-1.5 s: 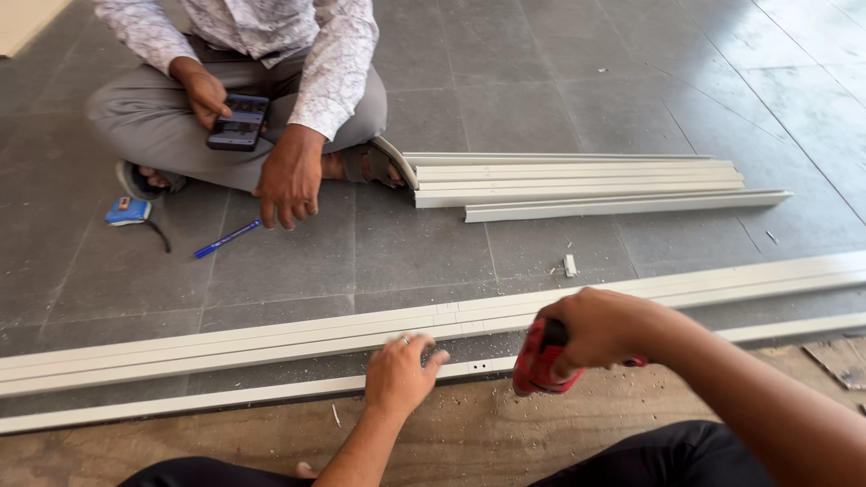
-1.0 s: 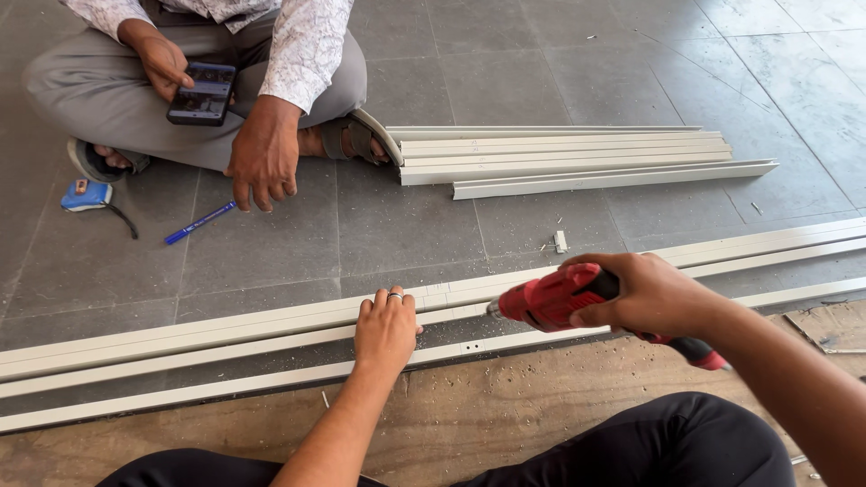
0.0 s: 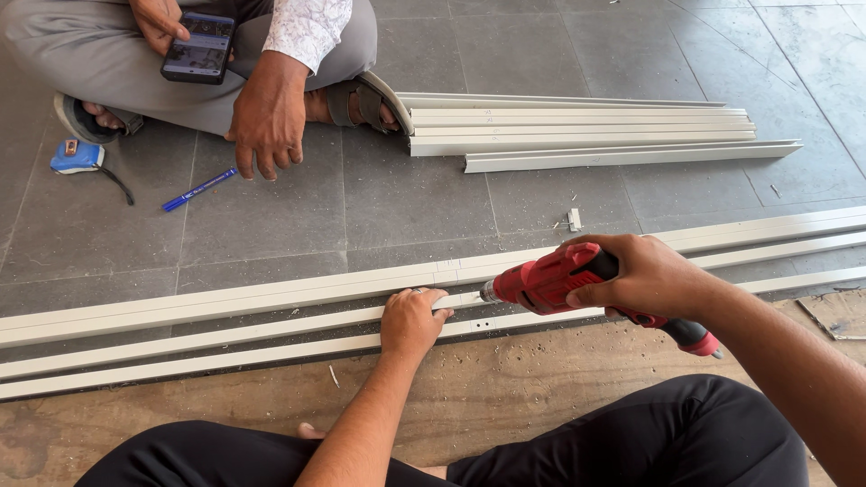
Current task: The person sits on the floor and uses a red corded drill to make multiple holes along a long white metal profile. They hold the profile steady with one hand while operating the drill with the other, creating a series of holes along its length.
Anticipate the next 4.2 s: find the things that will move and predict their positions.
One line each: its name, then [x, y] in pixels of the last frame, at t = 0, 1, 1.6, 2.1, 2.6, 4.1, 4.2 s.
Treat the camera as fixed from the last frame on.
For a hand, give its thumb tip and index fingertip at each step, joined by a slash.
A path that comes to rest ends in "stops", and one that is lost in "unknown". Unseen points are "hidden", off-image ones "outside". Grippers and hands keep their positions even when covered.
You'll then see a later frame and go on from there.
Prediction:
red corded drill: [566, 280] [519, 286] [515, 287] [511, 286] [512, 283] [525, 264] [528, 261]
right hand: [563, 304]/[567, 257] [512, 301]/[517, 277] [513, 302]/[516, 278] [510, 303]/[513, 273] [514, 303]/[514, 269] [529, 285]/[520, 249] [537, 282]/[527, 247]

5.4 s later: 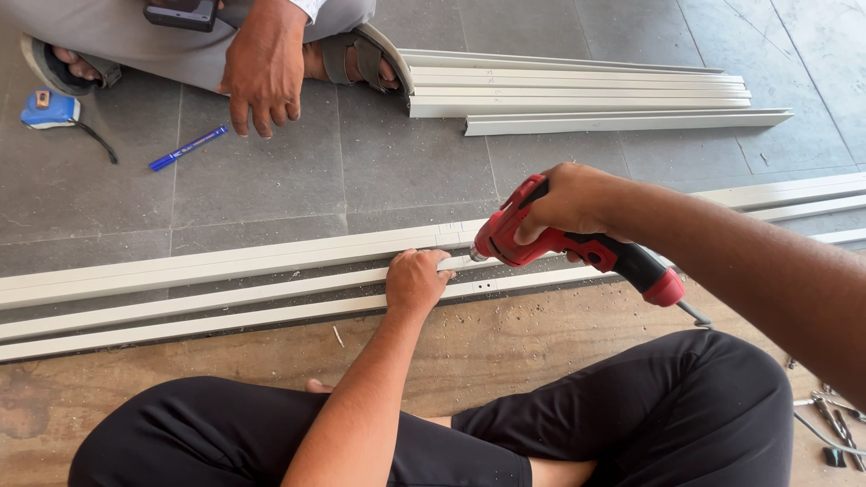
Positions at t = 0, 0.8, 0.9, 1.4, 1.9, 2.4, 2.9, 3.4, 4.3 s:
red corded drill: [534, 227] [537, 219] [542, 219] [536, 224] [536, 224] [524, 231] stops
right hand: [528, 242]/[532, 220] [525, 232]/[527, 207] [537, 233]/[537, 205] [532, 239]/[533, 210] [534, 237]/[536, 207] [518, 249]/[518, 224] stops

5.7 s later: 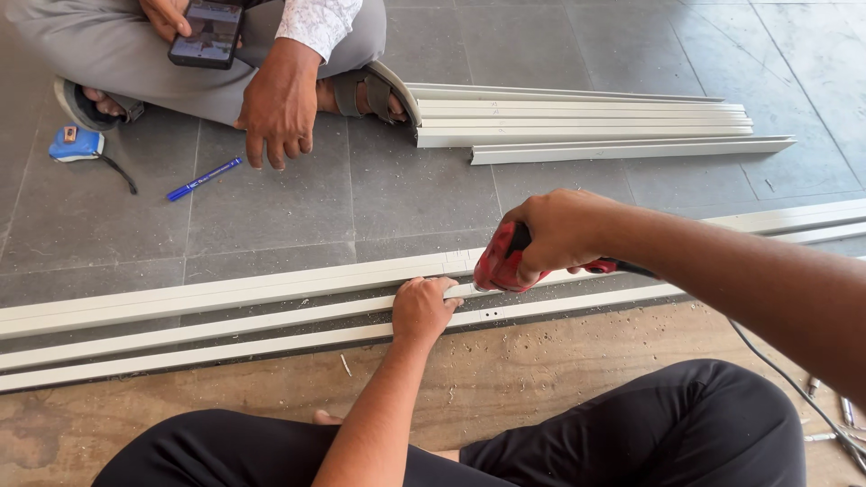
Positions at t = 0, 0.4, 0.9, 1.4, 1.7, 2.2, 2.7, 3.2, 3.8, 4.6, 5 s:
red corded drill: [511, 260] [576, 208] [567, 253] [561, 251] [560, 252] [557, 252] [558, 251] [556, 254] [580, 254] [584, 267] [584, 269]
long white metal profile: [460, 265] [460, 265] [460, 265] [460, 265] [460, 265] [460, 265] [460, 265] [459, 261] [465, 279] stops
left hand: [461, 302]/[455, 285] [473, 308]/[450, 284] [453, 326]/[451, 293] [484, 303]/[456, 300] [466, 271]/[453, 292] [442, 280]/[447, 272] [414, 282]/[395, 260] [409, 283]/[397, 262] [437, 294]/[427, 269] [457, 291]/[446, 276] [458, 292]/[447, 278]
right hand: [541, 284]/[515, 250] [565, 224]/[568, 196] [574, 252]/[564, 246] [566, 250]/[558, 249] [564, 252]/[557, 251] [561, 253]/[554, 253] [562, 254]/[555, 253] [560, 255]/[555, 254] [582, 257]/[577, 247] [579, 283]/[579, 250] [578, 285]/[578, 250]

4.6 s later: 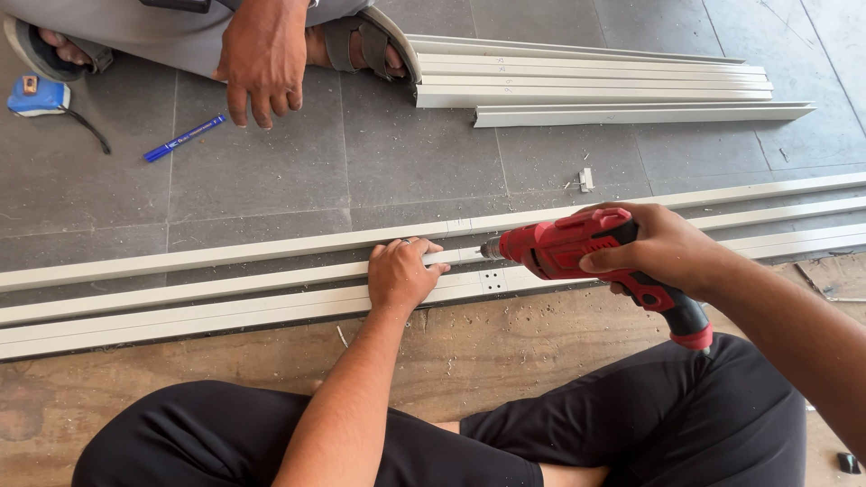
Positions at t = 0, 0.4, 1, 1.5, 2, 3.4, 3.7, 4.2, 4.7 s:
red corded drill: [585, 249] [585, 251] [584, 251] [583, 248] [535, 235] [525, 238] [525, 236] [521, 234] [508, 233]
right hand: [579, 267]/[580, 230] [578, 269]/[579, 230] [578, 268]/[580, 234] [577, 265]/[584, 233] [521, 250]/[527, 225] [520, 255]/[523, 225] [520, 256]/[526, 221] [521, 257]/[522, 219] [517, 263]/[508, 222]

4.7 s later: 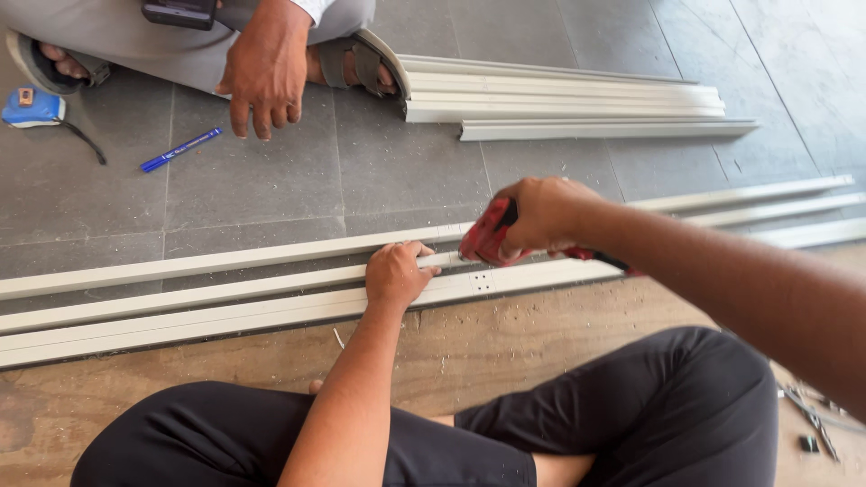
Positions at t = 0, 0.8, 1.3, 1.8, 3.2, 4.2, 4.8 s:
red corded drill: [498, 234] [496, 232] [496, 233] [499, 236] [539, 229] [536, 227] [501, 232]
right hand: [508, 260]/[497, 224] [514, 254]/[498, 216] [524, 257]/[496, 223] [535, 255]/[487, 221] [540, 251]/[518, 204] [539, 249]/[516, 204] [508, 247]/[496, 218]

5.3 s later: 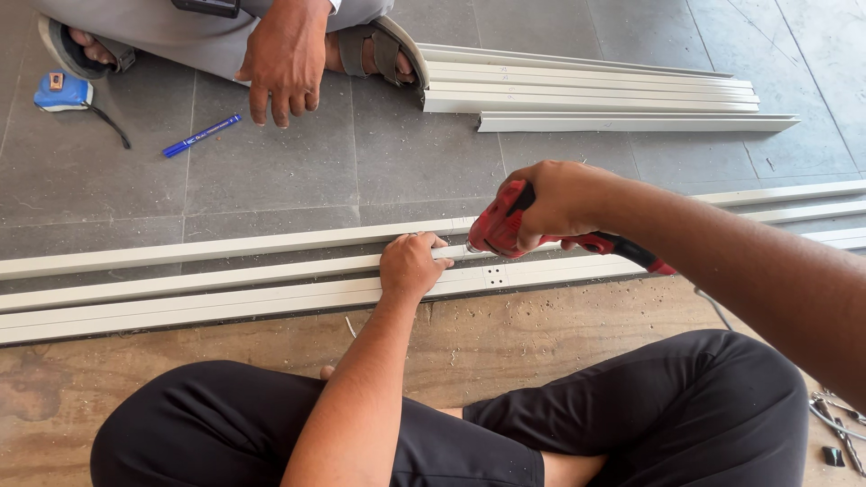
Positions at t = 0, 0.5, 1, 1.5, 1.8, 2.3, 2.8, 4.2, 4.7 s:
red corded drill: [511, 226] [495, 220] [491, 223] [501, 208] [506, 216] [512, 220] [511, 222] [508, 220] [503, 218]
left hand: [452, 264]/[442, 249] [447, 265]/[442, 253] [441, 186]/[449, 167] [461, 150]/[484, 162] [469, 160]/[483, 180] [468, 165]/[484, 184] stops
right hand: [530, 251]/[505, 207] [500, 233]/[487, 209] [495, 235]/[499, 219] [538, 222]/[555, 219] [562, 228]/[566, 231] [565, 228]/[561, 229] [565, 225]/[556, 226] [562, 233]/[564, 234] [548, 235]/[563, 233]

